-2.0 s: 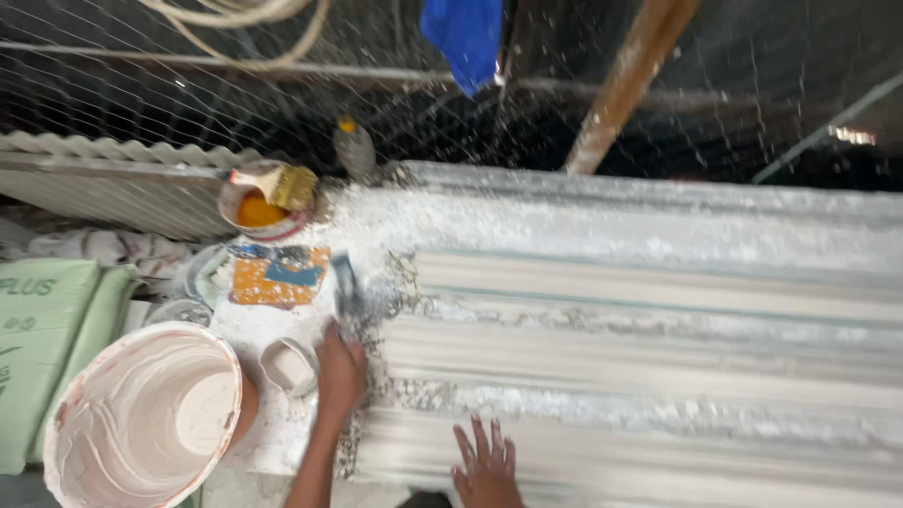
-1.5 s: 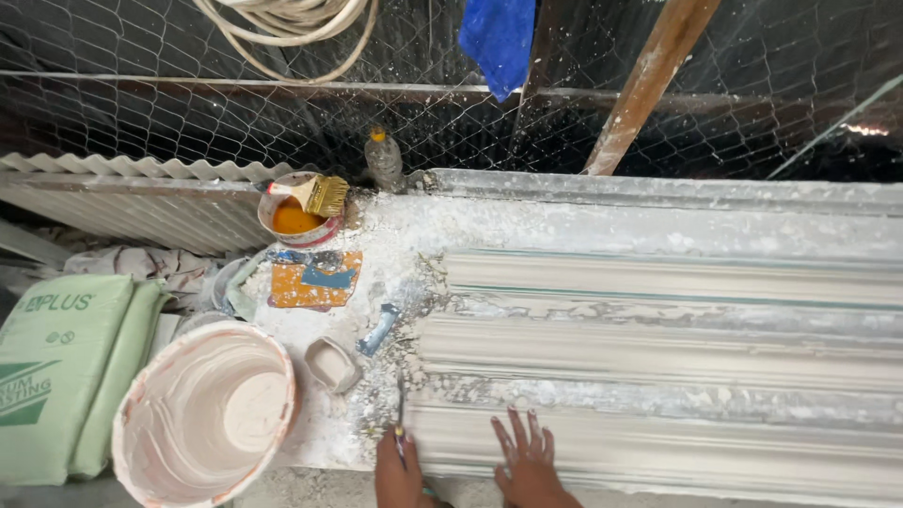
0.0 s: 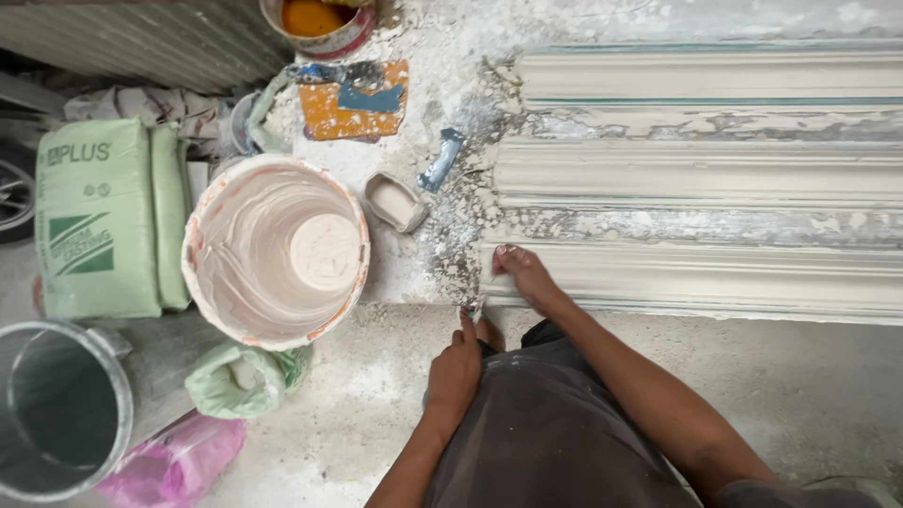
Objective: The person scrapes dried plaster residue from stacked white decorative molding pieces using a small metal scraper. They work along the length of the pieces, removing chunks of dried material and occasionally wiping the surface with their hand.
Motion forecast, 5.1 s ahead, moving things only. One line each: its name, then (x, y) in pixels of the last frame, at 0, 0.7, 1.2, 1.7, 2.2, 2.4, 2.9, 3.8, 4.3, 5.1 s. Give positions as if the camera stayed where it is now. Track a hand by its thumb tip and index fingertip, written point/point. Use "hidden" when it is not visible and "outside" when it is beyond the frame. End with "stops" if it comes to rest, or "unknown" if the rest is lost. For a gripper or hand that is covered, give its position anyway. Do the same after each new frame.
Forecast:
small metal scraper with dark handle: (470, 315) (475, 310) (476, 309) (478, 285) (474, 289) (478, 269) (472, 268) (472, 273) (452, 268) (472, 238)
left hand: (466, 349)/(462, 312) (488, 328)/(480, 315) (462, 340)/(461, 310) (481, 308)/(479, 306) (464, 321)/(463, 292) (481, 297)/(471, 277) (473, 297)/(467, 278) (462, 284)/(460, 265) (465, 280)/(462, 260) (486, 248)/(478, 261)
right hand: (501, 251)/(494, 269) (510, 262)/(509, 257) (512, 267)/(499, 263) (511, 260)/(497, 253) (513, 258)/(500, 255) (512, 259)/(499, 253) (510, 260)/(498, 258) (511, 259)/(497, 253) (507, 258)/(496, 255) (522, 289)/(515, 259)

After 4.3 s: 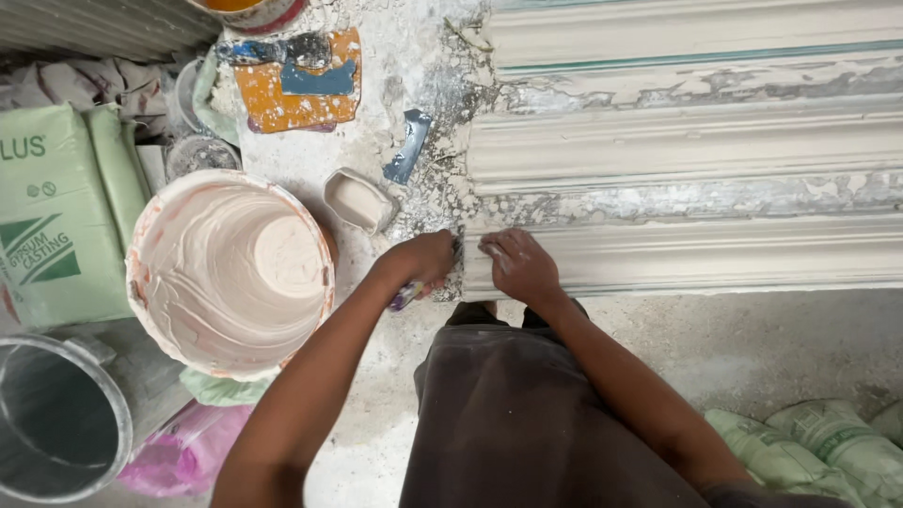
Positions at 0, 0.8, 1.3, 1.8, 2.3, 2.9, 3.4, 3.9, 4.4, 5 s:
small metal scraper with dark handle: (435, 268) (452, 246) (610, 257) (620, 247) (559, 250) (571, 255) (541, 248) (523, 248) (582, 229) (618, 244)
left hand: (449, 282)/(444, 257) (468, 257)/(460, 268) (584, 288)/(576, 253) (588, 269)/(589, 251) (539, 267)/(537, 254) (527, 263)/(524, 258) (508, 260)/(502, 253) (495, 263)/(491, 254) (561, 269)/(537, 233) (593, 263)/(611, 239)
right hand: (492, 256)/(481, 252) (509, 293)/(500, 262) (647, 281)/(625, 256) (655, 256)/(641, 249) (607, 256)/(612, 259) (581, 264)/(573, 252) (558, 261)/(556, 252) (549, 260)/(551, 258) (607, 265)/(594, 232) (745, 259)/(768, 235)

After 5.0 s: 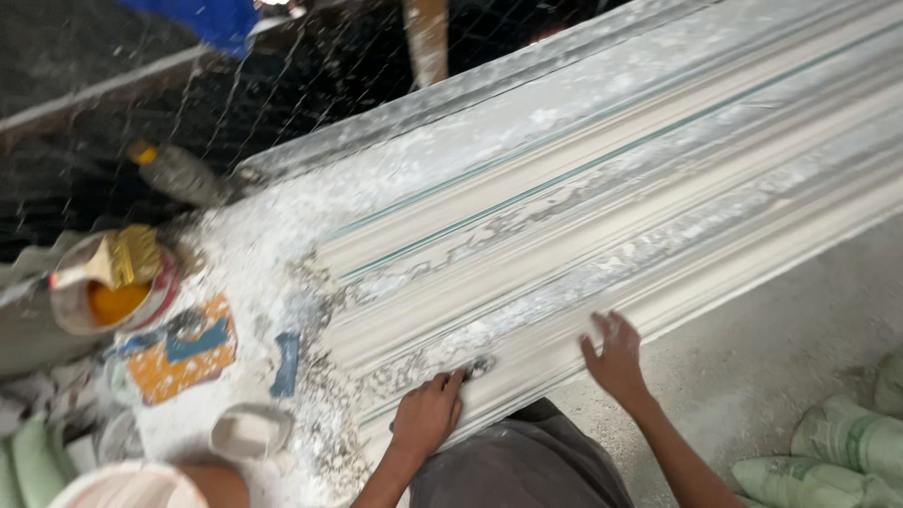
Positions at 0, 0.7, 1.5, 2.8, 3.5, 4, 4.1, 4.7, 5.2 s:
small metal scraper with dark handle: (470, 371) (479, 371) (589, 306) outside outside outside outside outside outside
left hand: (457, 396)/(463, 369) (456, 384)/(469, 363) (581, 317)/(586, 307) outside outside outside outside outside outside
right hand: (576, 339)/(583, 313) (626, 304)/(652, 284) (735, 279)/(768, 258) outside outside outside outside outside outside

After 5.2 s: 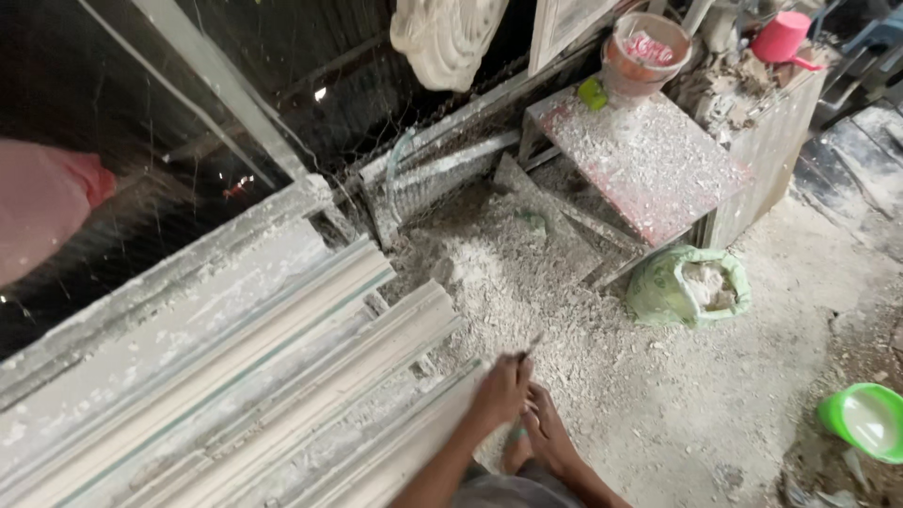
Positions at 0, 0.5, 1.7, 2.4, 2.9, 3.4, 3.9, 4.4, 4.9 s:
small metal scraper with dark handle: (526, 353) (537, 386) (545, 407) (526, 381) (500, 368) (528, 344) (511, 324) (476, 290) (475, 301)
left hand: (529, 365)/(525, 370) (464, 373)/(456, 394) (460, 382)/(456, 369) (459, 381)/(455, 367) (456, 382)/(454, 370) (458, 381)/(455, 367) (390, 319)/(384, 302) stops
right hand: (522, 409)/(516, 389) (546, 422)/(544, 398) (570, 428)/(558, 411) (547, 397)/(537, 386) (504, 433)/(510, 388) (544, 367)/(537, 357) (515, 332)/(508, 321) (491, 298)/(484, 293) (490, 314)/(489, 312)

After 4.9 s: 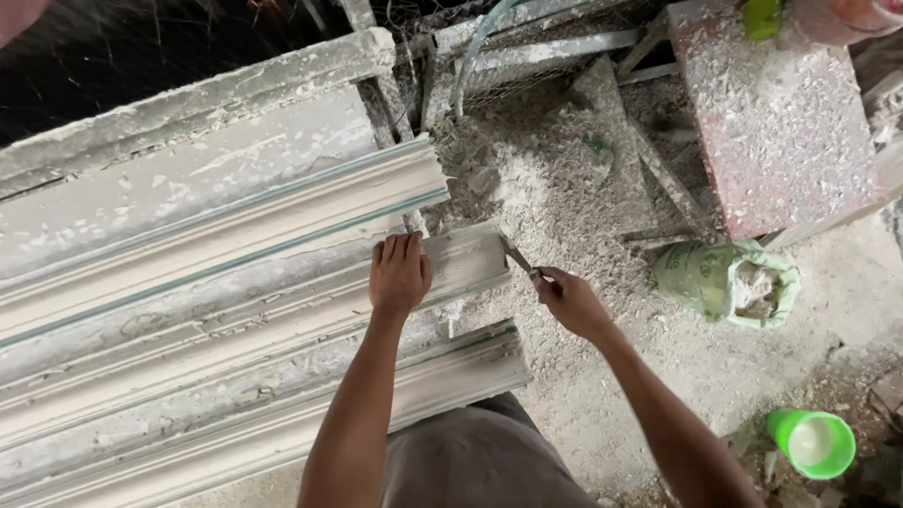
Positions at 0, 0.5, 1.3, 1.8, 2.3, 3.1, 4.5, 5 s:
small metal scraper with dark handle: (525, 265) (475, 208) (468, 193) (463, 166) (446, 174) (569, 275) (344, 448) (377, 436)
left hand: (421, 256)/(422, 236) (354, 169)/(344, 155) (354, 169)/(343, 147) (349, 167)/(340, 146) (351, 171)/(342, 149) (356, 175)/(343, 156) (322, 496)/(338, 474) (362, 478)/(370, 454)
right hand: (538, 289)/(536, 281) (480, 228)/(478, 222) (476, 211)/(474, 203) (467, 187)/(465, 184) (449, 186)/(454, 184) (567, 307)/(570, 285) (498, 405)/(489, 389) (496, 410)/(487, 392)

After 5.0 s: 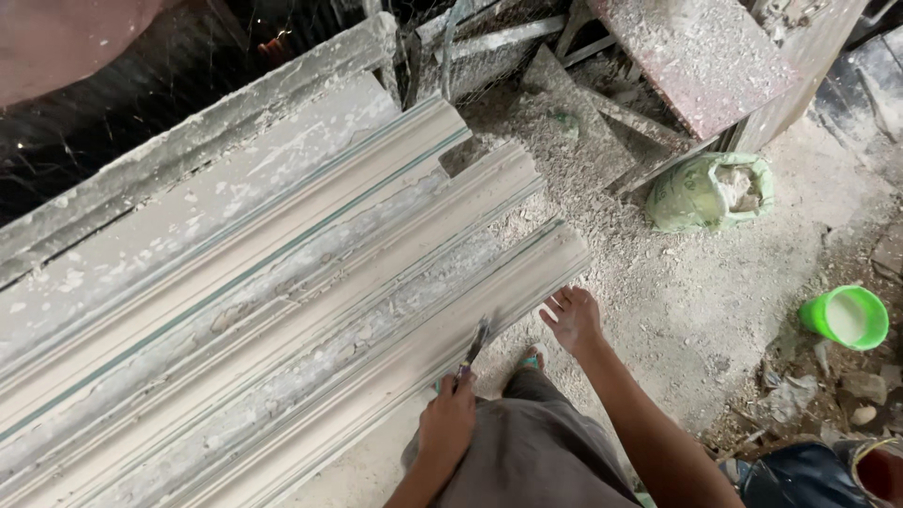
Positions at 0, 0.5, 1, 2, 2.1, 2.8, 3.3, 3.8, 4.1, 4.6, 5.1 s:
small metal scraper with dark handle: (476, 346) (512, 317) (505, 311) (551, 285) (569, 275) (513, 326) (516, 325) (542, 290) (505, 321) (463, 350) (324, 449)
left hand: (475, 386)/(474, 364) (505, 356)/(501, 338) (510, 356)/(507, 338) (551, 319)/(549, 312) (569, 310)/(566, 302) (536, 371)/(511, 343) (577, 324)/(532, 325) (601, 269)/(560, 289) (561, 298)/(534, 310) (520, 338)/(484, 352) (374, 439)/(345, 452)
right hand: (572, 286)/(557, 281) (573, 288)/(554, 290) (590, 271)/(568, 278) (587, 262)/(577, 265) (590, 262)/(579, 267) (591, 258)/(601, 267) (529, 332)/(515, 310) (542, 299)/(557, 284) (505, 328)/(522, 316) (464, 353)/(481, 341) (330, 448)/(355, 430)

